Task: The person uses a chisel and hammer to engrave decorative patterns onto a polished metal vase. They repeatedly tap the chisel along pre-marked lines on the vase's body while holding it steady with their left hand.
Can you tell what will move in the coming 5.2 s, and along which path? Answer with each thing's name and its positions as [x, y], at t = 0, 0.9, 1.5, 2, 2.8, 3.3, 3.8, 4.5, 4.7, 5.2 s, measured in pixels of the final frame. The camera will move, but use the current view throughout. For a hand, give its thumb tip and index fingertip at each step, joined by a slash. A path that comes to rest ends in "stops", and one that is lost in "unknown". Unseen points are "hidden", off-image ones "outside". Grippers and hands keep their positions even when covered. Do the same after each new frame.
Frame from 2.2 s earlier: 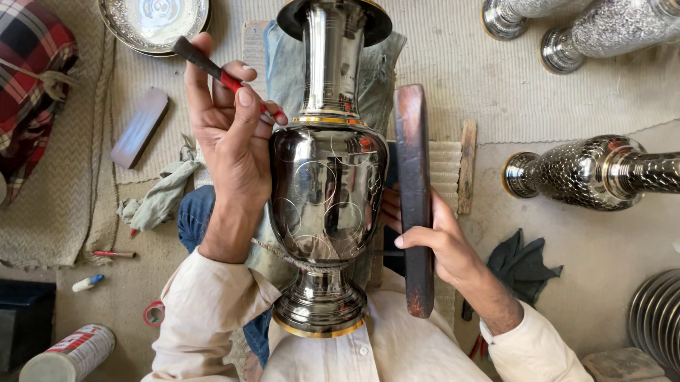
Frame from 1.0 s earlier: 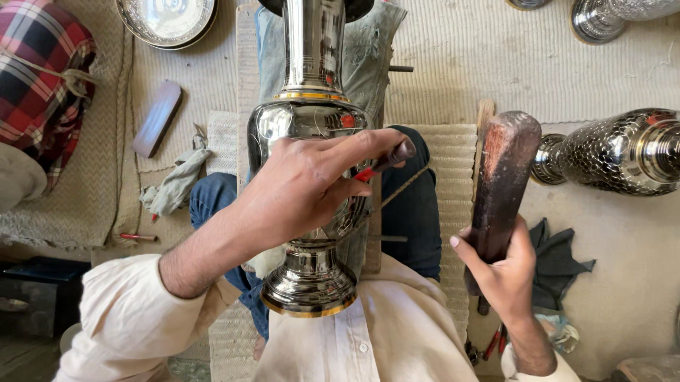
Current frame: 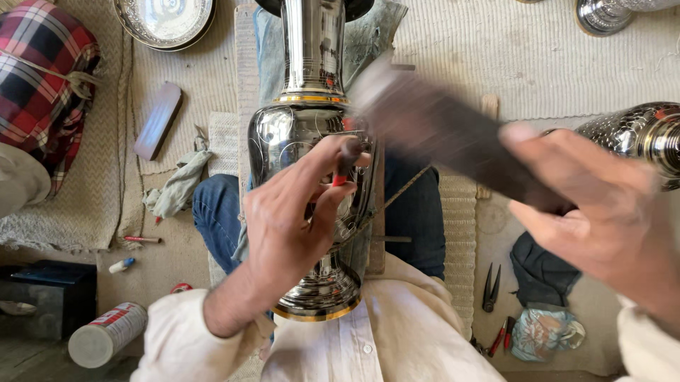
metal chisel with red band: [343, 167] [385, 180] [396, 178] [368, 163] [298, 202] [297, 178] [330, 166] [387, 179] [394, 183] [403, 223]
dark wooden mallet bar: [462, 140] [468, 182] [535, 167] [452, 149] [375, 157] [391, 88] [420, 112] [496, 166] [478, 191] [502, 242]
left hand: [342, 183]/[341, 137] [366, 196]/[410, 146] [378, 198]/[422, 154] [350, 179]/[380, 130] [317, 203]/[272, 191] [323, 189]/[279, 166] [340, 183]/[326, 147] [367, 200]/[401, 151] [367, 200]/[412, 156] [379, 238]/[436, 215]
right hand: [514, 188]/[515, 125] [490, 218]/[511, 167] [478, 219]/[529, 165] [485, 195]/[498, 137] [514, 157]/[394, 120] [511, 141]/[423, 91] [517, 140]/[454, 61] [495, 217]/[549, 149] [493, 229]/[503, 189] [441, 260]/[473, 240]

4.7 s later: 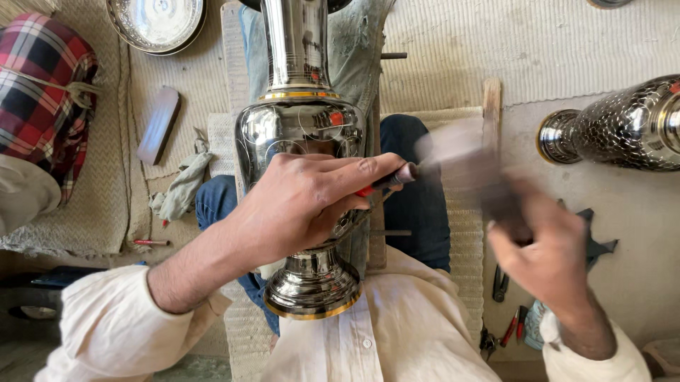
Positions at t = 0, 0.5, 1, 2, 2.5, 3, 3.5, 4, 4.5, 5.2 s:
metal chisel with red band: [385, 181] [398, 222] [395, 235] [400, 202] [378, 156] [303, 172] [279, 169] [269, 200] [340, 150] [390, 175]
dark wooden mallet bar: [480, 183] [509, 234] [515, 259] [478, 221] [512, 117] [404, 119] [395, 112] [390, 141] [467, 70] [464, 177]
left hand: [358, 199]/[401, 152] [374, 237]/[433, 212] [371, 244]/[426, 234] [374, 221]/[435, 192] [334, 183]/[382, 131] [312, 179]/[287, 142] [314, 182]/[266, 162] [313, 189]/[255, 180] [339, 176]/[332, 130] [367, 194]/[406, 142]
right hand: [498, 222]/[506, 180] [445, 254]/[478, 233] [451, 248]/[482, 241] [452, 242]/[462, 236] [489, 192]/[511, 124] [538, 127]/[424, 69] [535, 120]/[419, 60] [539, 107]/[447, 49] [533, 135]/[504, 31] [462, 223]/[486, 172]

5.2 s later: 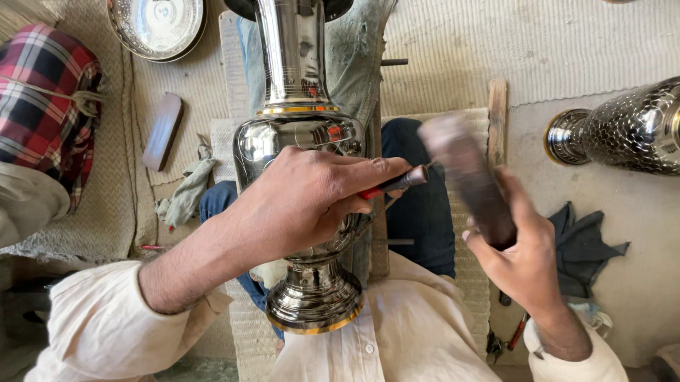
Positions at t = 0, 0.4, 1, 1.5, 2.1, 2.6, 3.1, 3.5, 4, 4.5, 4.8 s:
metal chisel with red band: [389, 185] [396, 198] [306, 187] [308, 188] [367, 175] [398, 192] [405, 229] [410, 221] [408, 228] [391, 194] [391, 203]
dark wooden mallet bar: [470, 180] [585, 206] [449, 135] [448, 88] [517, 111] [481, 193] [512, 247] [526, 243] [497, 250] [477, 208] [570, 245]
left hand: [366, 204]/[405, 152] [371, 219]/[415, 176] [329, 193]/[289, 162] [329, 195]/[293, 173] [354, 198]/[377, 151] [380, 220]/[430, 169] [375, 248]/[440, 222] [388, 238]/[452, 219] [387, 242]/[443, 226] [371, 209]/[419, 169] [363, 223]/[423, 188]
right hand: [467, 228]/[492, 176] [496, 224]/[572, 187] [493, 173]/[503, 127] [531, 167]/[447, 111] [516, 185]/[524, 91] [481, 235]/[509, 183] [448, 257]/[474, 242] [456, 254]/[519, 235] [452, 251]/[489, 236] [434, 234]/[456, 222] [491, 250]/[595, 236]

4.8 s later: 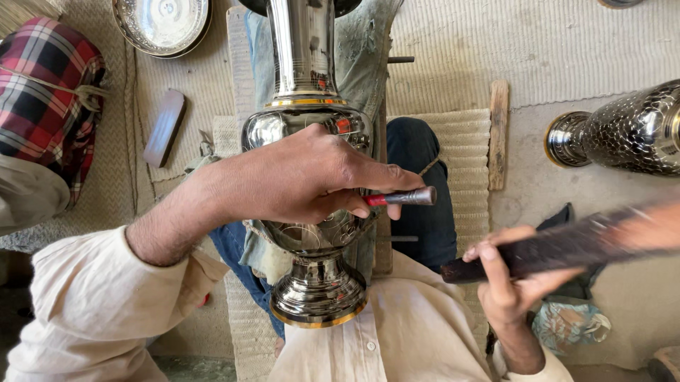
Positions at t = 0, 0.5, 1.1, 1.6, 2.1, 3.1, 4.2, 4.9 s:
metal chisel with red band: [395, 198] [379, 178] [324, 160] [283, 182] [329, 166] [406, 221] [311, 196] [358, 197]
dark wooden mallet bar: [568, 244] [523, 157] [432, 91] [308, 70] [423, 99] [560, 238] outside outside
left hand: [366, 218]/[427, 184] [357, 200]/[394, 148] [326, 182]/[321, 128] [310, 195]/[268, 166] [329, 188]/[323, 150] [372, 234]/[438, 210] [334, 202]/[296, 174] [347, 210]/[360, 172]
right hand: [491, 249]/[593, 236] [484, 220]/[512, 178] [507, 142]/[483, 54] [517, 105]/[399, 74] [551, 117]/[478, 52] [480, 241]/[547, 222] [556, 209]/[583, 191] [574, 203]/[593, 179]

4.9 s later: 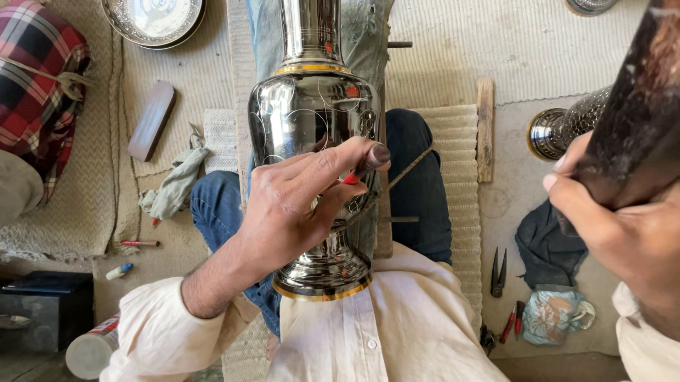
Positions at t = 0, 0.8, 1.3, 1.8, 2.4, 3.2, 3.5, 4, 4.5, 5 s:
metal chisel with red band: [363, 168] [406, 200] [405, 226] [322, 156] [340, 207] [295, 194] [283, 206] [297, 205] [354, 215] [367, 225]
dark wooden mallet bar: [632, 117] [539, 202] [471, 232] [508, 221] [584, 197] [445, 122] [399, 148] [428, 151] [548, 189] [602, 196]
left hand: [350, 185]/[369, 139] [381, 213]/[443, 180] [380, 238]/[450, 224] [327, 179]/[330, 130] [335, 222]/[351, 188] [312, 201]/[289, 169] [311, 209]/[264, 186] [315, 211]/[287, 197] [339, 230]/[356, 194] [335, 227]/[373, 199]
right hand: [549, 180]/[564, 157] [481, 236]/[531, 196] [463, 237]/[497, 235] [443, 224]/[460, 216] [500, 240]/[588, 201] [555, 194]/[497, 120] [584, 157]/[410, 118] [602, 154]/[465, 120] [562, 230]/[607, 195] [558, 226]/[615, 202]

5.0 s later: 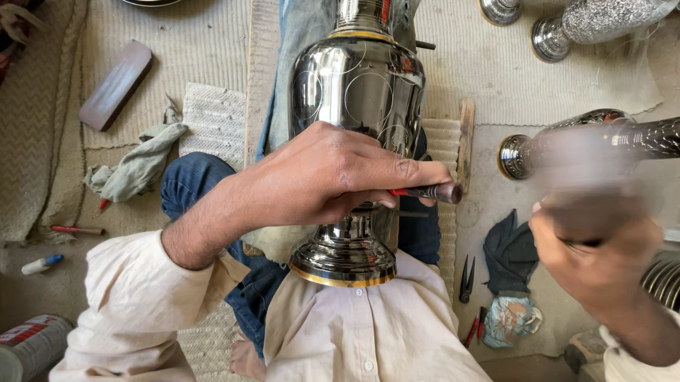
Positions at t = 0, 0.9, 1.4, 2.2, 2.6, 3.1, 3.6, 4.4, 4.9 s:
metal chisel with red band: [423, 192] [381, 158] [316, 186] [327, 179] [338, 167] [368, 159] [418, 177] [418, 221] [432, 177]
dark wooden mallet bar: [586, 186] [493, 99] [363, 99] [345, 62] [433, 108] [478, 123] [582, 184] [553, 275] [544, 196]
left hand: [376, 199]/[445, 162] [368, 172]/[389, 139] [340, 193]/[306, 169] [359, 187]/[309, 159] [358, 179]/[336, 155] [368, 167]/[372, 154] [391, 187]/[439, 151] [397, 225]/[455, 226] [398, 197]/[470, 167]
right hand: [541, 216]/[609, 183] [568, 170]/[543, 91] [558, 171]/[493, 104] [594, 141]/[502, 70] [594, 121]/[502, 55] [585, 150]/[540, 70] [517, 199]/[542, 180] [483, 212]/[512, 218] [494, 216]/[572, 194]

